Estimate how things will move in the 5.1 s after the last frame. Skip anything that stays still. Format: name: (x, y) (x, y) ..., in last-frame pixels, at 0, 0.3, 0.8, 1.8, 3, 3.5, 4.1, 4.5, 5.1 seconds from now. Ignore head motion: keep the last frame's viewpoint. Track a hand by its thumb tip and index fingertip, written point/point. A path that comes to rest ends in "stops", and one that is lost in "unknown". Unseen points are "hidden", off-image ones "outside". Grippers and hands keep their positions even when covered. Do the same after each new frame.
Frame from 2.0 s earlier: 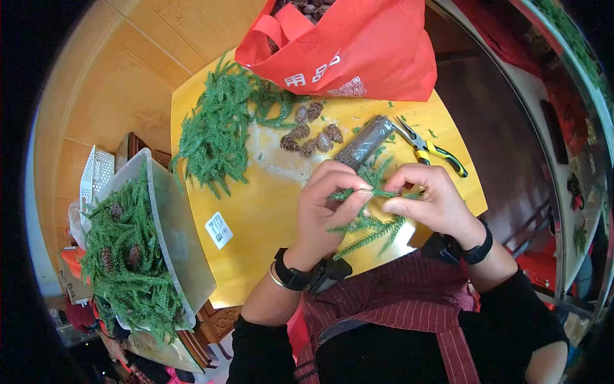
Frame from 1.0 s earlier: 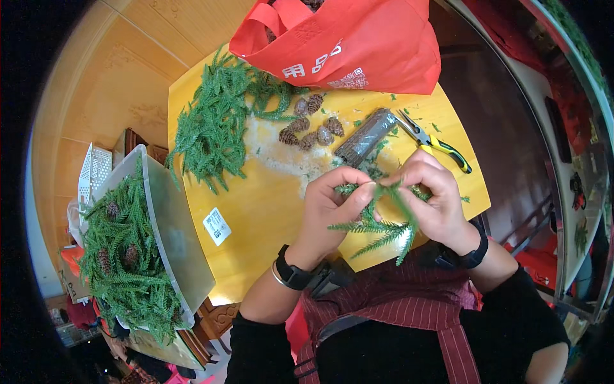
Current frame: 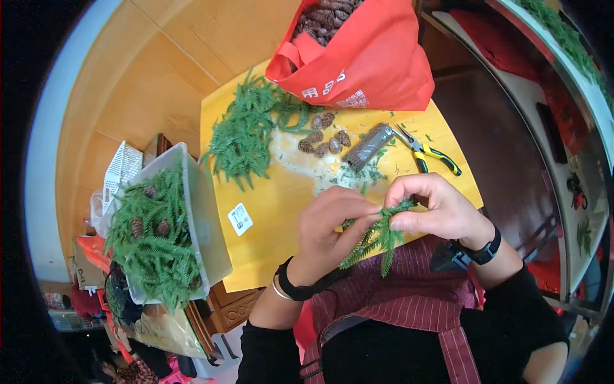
green artificial pine sprig: (381, 230) (395, 264) (412, 266) (428, 251) (432, 257) (433, 268) (430, 269) (430, 260) (433, 270)
left hand: (373, 215)/(373, 208) (387, 242)/(386, 237) (395, 243)/(394, 237) (416, 237)/(414, 230) (405, 239)/(404, 234) (412, 250)/(412, 246) (415, 244)/(411, 240) (399, 232)/(407, 225) (409, 258)/(432, 232)
right hand: (392, 224)/(390, 213) (404, 252)/(415, 239) (423, 243)/(436, 230) (440, 234)/(436, 212) (458, 221)/(435, 216) (448, 251)/(435, 252) (439, 253)/(432, 246) (444, 246)/(433, 241) (421, 227)/(383, 228)

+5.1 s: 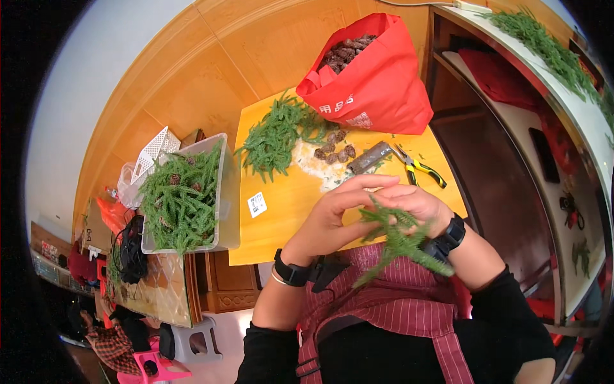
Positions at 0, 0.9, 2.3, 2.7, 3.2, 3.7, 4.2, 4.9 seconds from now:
green artificial pine sprig: (399, 240) (350, 184) (340, 219) (339, 219) (342, 218) (332, 219) (339, 203) (357, 218)
yellow and black needle-nose pliers: (412, 164) (411, 167) (374, 202) (373, 200) (367, 202) (397, 152) (399, 189) (421, 191)
left hand: (378, 224)/(394, 200) (347, 198)/(342, 182) (347, 207)/(350, 207) (347, 204)/(351, 206) (348, 204)/(350, 207) (332, 206)/(335, 206) (322, 196)/(329, 192) (342, 202)/(349, 194)
right hand: (390, 203)/(362, 202) (421, 181)/(422, 188) (394, 227)/(399, 226) (391, 224)/(402, 226) (383, 218)/(395, 219) (398, 176)/(401, 181) (417, 210)/(422, 200) (375, 222)/(351, 182)

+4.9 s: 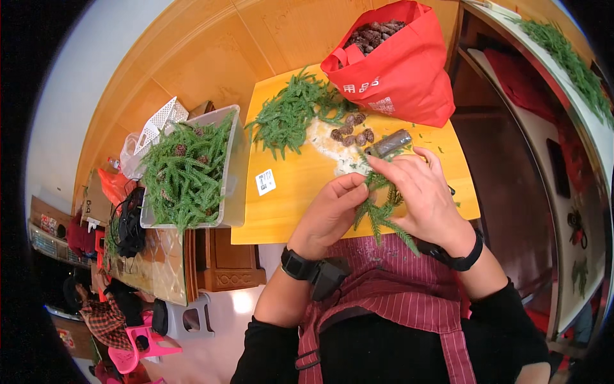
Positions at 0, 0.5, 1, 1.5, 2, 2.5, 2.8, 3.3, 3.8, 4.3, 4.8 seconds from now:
green artificial pine sprig: (380, 206) (381, 204) (363, 219) (305, 194) stops
small brown pine cone: (337, 135) (337, 135) (337, 135) (337, 135) (335, 134) (326, 141) (318, 146) (303, 156) (302, 185) (343, 178) (363, 167)
thin brown wire: hidden hidden hidden hidden hidden hidden hidden hidden hidden (390, 139) (377, 165)
left hand: (363, 187)/(370, 180) (364, 195)/(370, 190) (354, 206)/(358, 206) (305, 180)/(300, 172) (330, 137)/(333, 127) (331, 144)/(334, 141) (334, 146)/(330, 142) (305, 148)/(305, 140) (292, 180)/(295, 174) (335, 180)/(336, 170) (370, 175)/(357, 150)
right hand: (394, 212)/(376, 167) (392, 213)/(380, 179) (375, 222)/(364, 192) (371, 147)/(372, 146) (366, 150)/(367, 150) (362, 152)/(363, 153) (363, 154)/(364, 154) (366, 152)/(366, 153) (356, 149)/(356, 144) (399, 136)/(401, 123) (394, 164)/(402, 161)

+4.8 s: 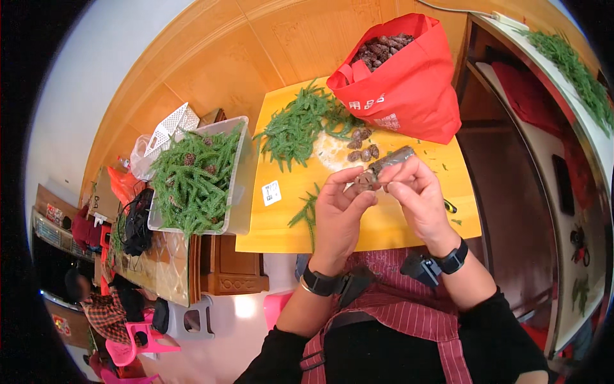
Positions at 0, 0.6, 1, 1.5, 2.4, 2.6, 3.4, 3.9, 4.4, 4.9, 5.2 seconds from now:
small brown pine cone: (363, 186) (362, 189) (364, 190) (362, 189) (362, 197) (361, 197) (366, 214) (372, 230) (373, 227) (359, 209) (360, 211)
thin brown wire: (376, 184) (346, 189) (351, 190) (351, 194) (376, 189) (377, 189) (356, 203) (365, 207) (374, 212) (369, 202) (354, 191)
left hand: (369, 193)/(358, 169) (372, 203)/(351, 177) (364, 203)/(354, 176) (355, 198)/(353, 174) (338, 190)/(352, 183) (337, 190)/(351, 183) (350, 199)/(363, 204) (365, 207)/(378, 219) (361, 208)/(368, 212) (348, 197)/(354, 195) (353, 209)/(354, 197)
right hand: (393, 184)/(401, 181) (382, 193)/(395, 189) (381, 194)/(394, 189) (381, 196)/(394, 190) (382, 192)/(389, 186) (382, 192)/(387, 185) (383, 201)/(375, 186) (383, 241)/(353, 208) (383, 216)/(384, 211) (377, 211)/(380, 207) (374, 215)/(370, 190)

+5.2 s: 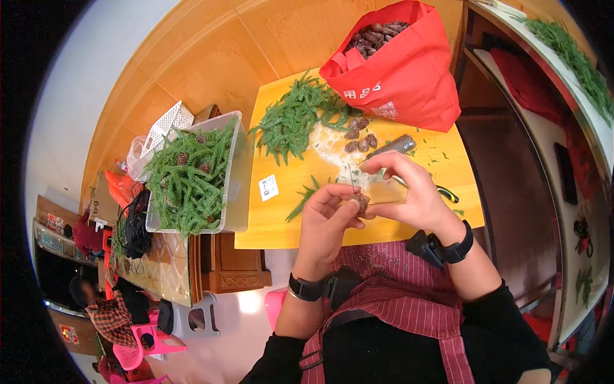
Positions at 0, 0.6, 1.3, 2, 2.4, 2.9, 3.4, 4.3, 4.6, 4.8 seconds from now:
small brown pine cone: (360, 204) (368, 213) (370, 207) (371, 205) (372, 205) (373, 204) (373, 204) (365, 207) stops
thin brown wire: (353, 183) (367, 190) (371, 196) (384, 189) (386, 189) (383, 190) (386, 188) (378, 190) (377, 191) (373, 189)
left hand: (353, 201)/(353, 189) (363, 211)/(367, 195) (364, 208)/(365, 199) (373, 210)/(367, 199) (369, 209)/(362, 196) (371, 210)/(366, 196) (368, 206)/(368, 194) (371, 215)/(363, 198) (374, 214)/(364, 198) (368, 208)/(357, 195)
right hand: (374, 207)/(369, 182) (376, 226)/(364, 184) (379, 204)/(369, 191) (379, 201)/(381, 193) (382, 197)/(376, 193) (385, 192)/(385, 191) (383, 194)/(388, 192) (381, 202)/(383, 196) (379, 206)/(383, 204) (379, 207)/(383, 201)

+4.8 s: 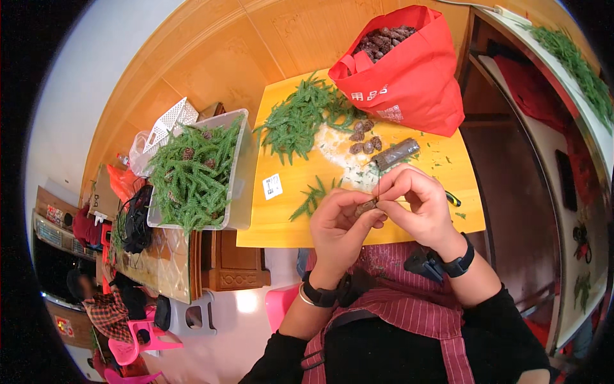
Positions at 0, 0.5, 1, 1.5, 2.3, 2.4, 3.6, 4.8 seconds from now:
yellow and black needle-nose pliers: (452, 198) (418, 191) (431, 208) (414, 220) (411, 223) (411, 223) (414, 219) (424, 221)
small brown pine cone: (366, 206) (362, 213) (343, 211) (338, 211) (342, 212) (343, 213) (353, 202) (345, 197)
thin brown wire: (378, 190) (376, 195) (354, 198) (346, 190) (353, 188) (353, 188) (359, 182) (354, 184)
left hand: (373, 209)/(362, 196) (371, 220)/(361, 205) (348, 213)/(341, 201) (346, 215)/(337, 203) (330, 201)/(337, 196) (331, 201)/(341, 198) (345, 203)/(351, 196) (350, 206)/(339, 192)
right hand: (384, 208)/(388, 202) (430, 211)/(430, 186) (441, 231)/(434, 226) (428, 245)/(420, 229) (418, 239)/(431, 238) (418, 239)/(430, 238) (421, 237)/(434, 237) (441, 248)/(434, 237)

